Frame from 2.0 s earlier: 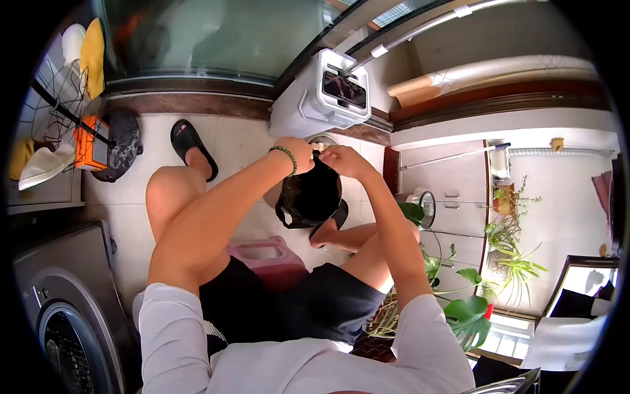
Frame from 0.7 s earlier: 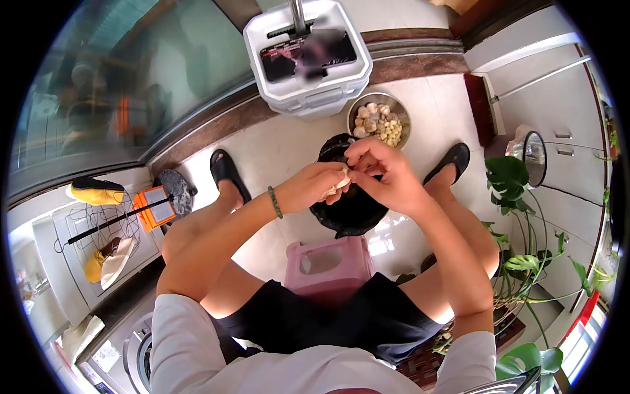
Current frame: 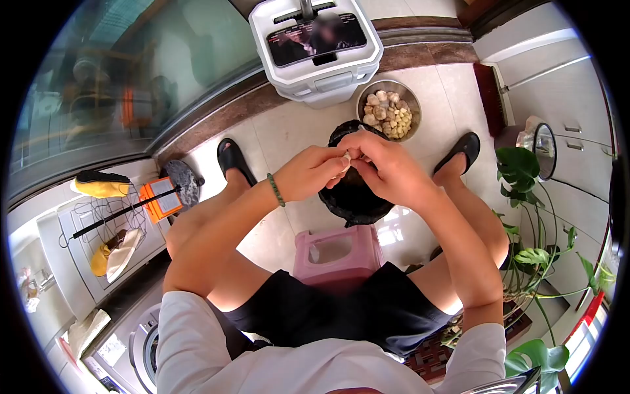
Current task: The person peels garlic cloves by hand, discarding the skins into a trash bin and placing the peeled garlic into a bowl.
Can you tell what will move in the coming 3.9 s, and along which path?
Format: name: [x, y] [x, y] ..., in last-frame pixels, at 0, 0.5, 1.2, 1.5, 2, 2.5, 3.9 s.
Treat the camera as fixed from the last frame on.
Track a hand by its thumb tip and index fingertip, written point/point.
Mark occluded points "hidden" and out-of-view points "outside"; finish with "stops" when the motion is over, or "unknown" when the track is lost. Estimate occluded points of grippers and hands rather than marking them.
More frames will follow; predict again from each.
pale garlic clove: [345, 160] [345, 158] [341, 157] [340, 151] [332, 135] [345, 160] [345, 163]
bunch of unpeeled garlic cloves: hidden hidden hidden hidden [322, 155] [331, 173] hidden
left hand: [346, 163]/[339, 178] [344, 160]/[340, 177] [339, 154]/[333, 173] [341, 151]/[340, 168] [325, 128]/[336, 148] [341, 153]/[339, 172] [347, 163]/[338, 175]
right hand: [362, 165]/[346, 149] [359, 165]/[338, 151] [355, 155]/[346, 146] [358, 156]/[349, 148] [361, 172]/[353, 160] [356, 163]/[359, 149] [370, 166]/[361, 148]

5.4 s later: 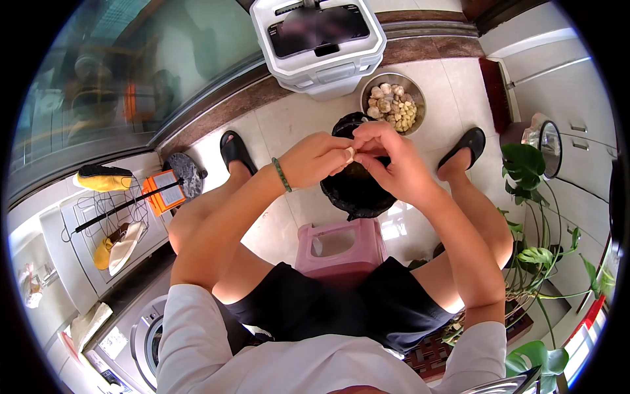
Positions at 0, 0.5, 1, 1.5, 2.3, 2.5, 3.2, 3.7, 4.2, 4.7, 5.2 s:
pale garlic clove: [350, 153] [346, 153] [344, 154] [342, 126] [360, 138] [360, 139] [350, 159] stops
bunch of unpeeled garlic cloves: hidden hidden [331, 163] [329, 142] hidden hidden hidden hidden hidden hidden hidden
left hand: [346, 155]/[339, 168] [341, 151]/[337, 164] [342, 150]/[337, 166] [337, 122]/[346, 138] [361, 146]/[361, 145] [362, 148]/[360, 144] [345, 170]/[345, 164] [350, 166]/[360, 164] [348, 172]/[361, 171] [349, 168]/[357, 171] [347, 166]/[351, 174]
right hand: [361, 157]/[359, 136] [361, 153]/[358, 134] [362, 153]/[357, 135] [366, 154]/[363, 134] [373, 144]/[373, 124] [374, 145]/[372, 124] [362, 164]/[340, 139] [364, 170]/[335, 138] [365, 178]/[335, 140] [366, 176]/[342, 135] [368, 171]/[344, 139]

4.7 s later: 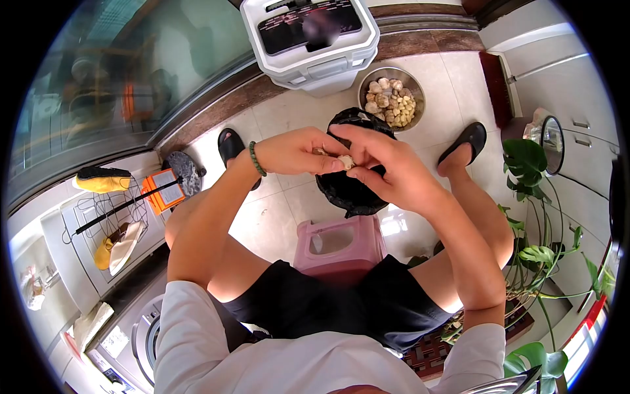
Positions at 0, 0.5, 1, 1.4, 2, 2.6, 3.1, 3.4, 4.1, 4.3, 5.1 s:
pale garlic clove: [345, 162] [344, 161] [340, 174] [346, 140] [343, 147] [338, 133] [341, 148] [342, 150] [344, 135] [348, 134] [336, 127]
bunch of unpeeled garlic cloves: hidden hidden [317, 157] [321, 132] [324, 141] [315, 129] [323, 141] [323, 142] [318, 132] [321, 132] [323, 139]
left hand: [341, 165]/[350, 168] [339, 164]/[344, 171] [334, 181]/[340, 183] [349, 152]/[352, 140] [344, 159]/[346, 150] [338, 146]/[346, 133] [339, 159]/[343, 151] [340, 160]/[344, 151] [344, 144]/[354, 135] [346, 140]/[357, 137] [334, 127]/[340, 127]
right hand: [359, 174]/[332, 132] [360, 168]/[334, 137] [355, 181]/[328, 153] [361, 149]/[358, 123] [359, 143]/[353, 122] [370, 142]/[362, 131] [349, 159]/[346, 147] [352, 151]/[349, 145] [360, 142]/[360, 136] [362, 140]/[364, 136] [358, 152]/[359, 146]

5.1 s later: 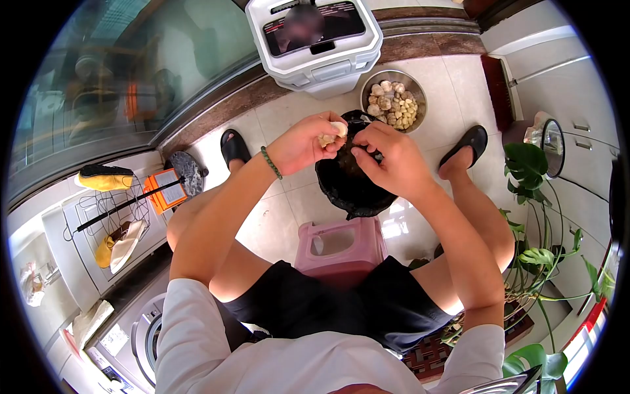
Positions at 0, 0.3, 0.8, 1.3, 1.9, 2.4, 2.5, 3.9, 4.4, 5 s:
pale garlic clove: [340, 129] [347, 138] [348, 140] [347, 134] [346, 134] [348, 143] [357, 131] [341, 132] [342, 129] [349, 135]
bunch of unpeeled garlic cloves: [326, 140] hidden hidden hidden hidden hidden hidden [331, 140] [332, 138] [344, 146]
left hand: [337, 128]/[343, 128] [349, 141]/[349, 137] [353, 144]/[348, 138] [351, 140]/[349, 134] [346, 135]/[348, 133] [349, 143]/[354, 142] [347, 131]/[354, 137] [339, 125]/[347, 131] [337, 122]/[348, 129] [346, 130]/[354, 130]
right hand: [361, 153]/[362, 147] [359, 149]/[364, 145] [359, 150]/[365, 147] [359, 144]/[364, 140] [361, 140]/[363, 136] [367, 143]/[372, 139] [367, 144]/[372, 141] [364, 152]/[362, 148] [364, 145]/[363, 141] [359, 144]/[363, 139]

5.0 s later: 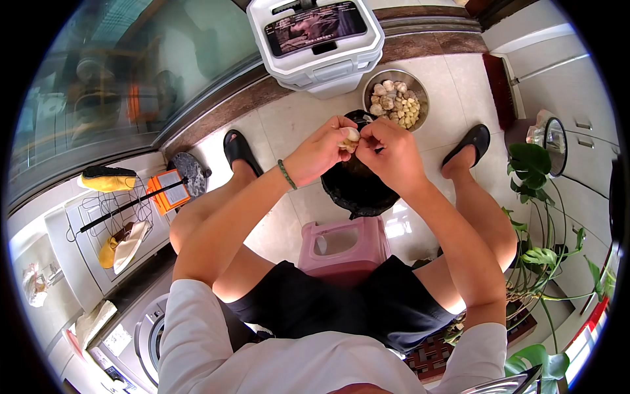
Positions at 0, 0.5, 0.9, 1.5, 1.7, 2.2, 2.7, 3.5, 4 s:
pale garlic clove: [351, 135] [349, 130] [346, 130] [352, 126] [349, 127] [347, 132] [339, 122] [346, 127] [352, 135]
bunch of unpeeled garlic cloves: [346, 146] [340, 140] [339, 140] [330, 132] [333, 134] [339, 150] [334, 141] [337, 149] [343, 158]
left hand: [349, 130]/[356, 130] [342, 124]/[353, 126] [339, 123]/[351, 124] [355, 133]/[349, 121] [356, 138]/[353, 127] [341, 129]/[354, 141] [331, 107]/[351, 136] [342, 117]/[353, 141] [348, 128]/[361, 152]
right hand: [362, 144]/[365, 139] [363, 138]/[364, 132] [360, 136]/[360, 132] [363, 136]/[367, 136] [362, 134]/[364, 136] [364, 138]/[367, 141] [375, 155]/[375, 153] [364, 144]/[364, 136] [361, 139]/[362, 123]

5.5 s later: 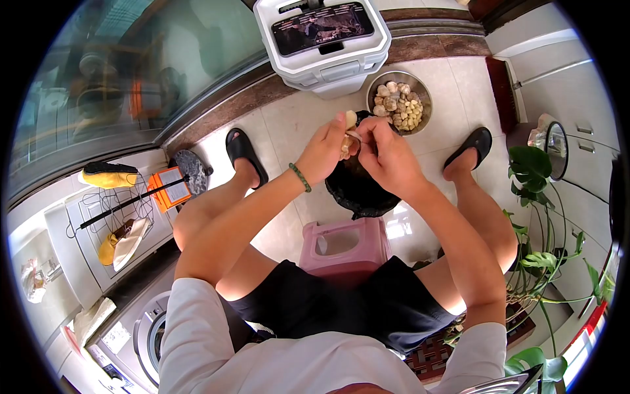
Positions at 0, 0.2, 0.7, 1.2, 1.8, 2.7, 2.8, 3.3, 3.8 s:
pale garlic clove: [349, 119] [343, 112] [352, 125] [362, 126] hidden hidden hidden [350, 145] [348, 143]
bunch of unpeeled garlic cloves: [345, 147] [341, 139] [337, 149] [334, 132] [335, 134] [346, 160] hidden hidden hidden
left hand: [342, 112]/[358, 140] [334, 105]/[351, 131] [344, 111]/[342, 143] [361, 136]/[363, 124] [355, 124]/[361, 125] [344, 120]/[356, 150] [342, 120]/[352, 152] [346, 119]/[353, 151] [353, 123]/[351, 150]
right hand: [364, 148]/[365, 130] [364, 152]/[361, 135] [368, 147]/[369, 144] [371, 121]/[369, 128] [360, 121]/[356, 134] [345, 135]/[359, 146] [343, 137]/[357, 150] [353, 129]/[352, 150] [353, 148]/[350, 138]

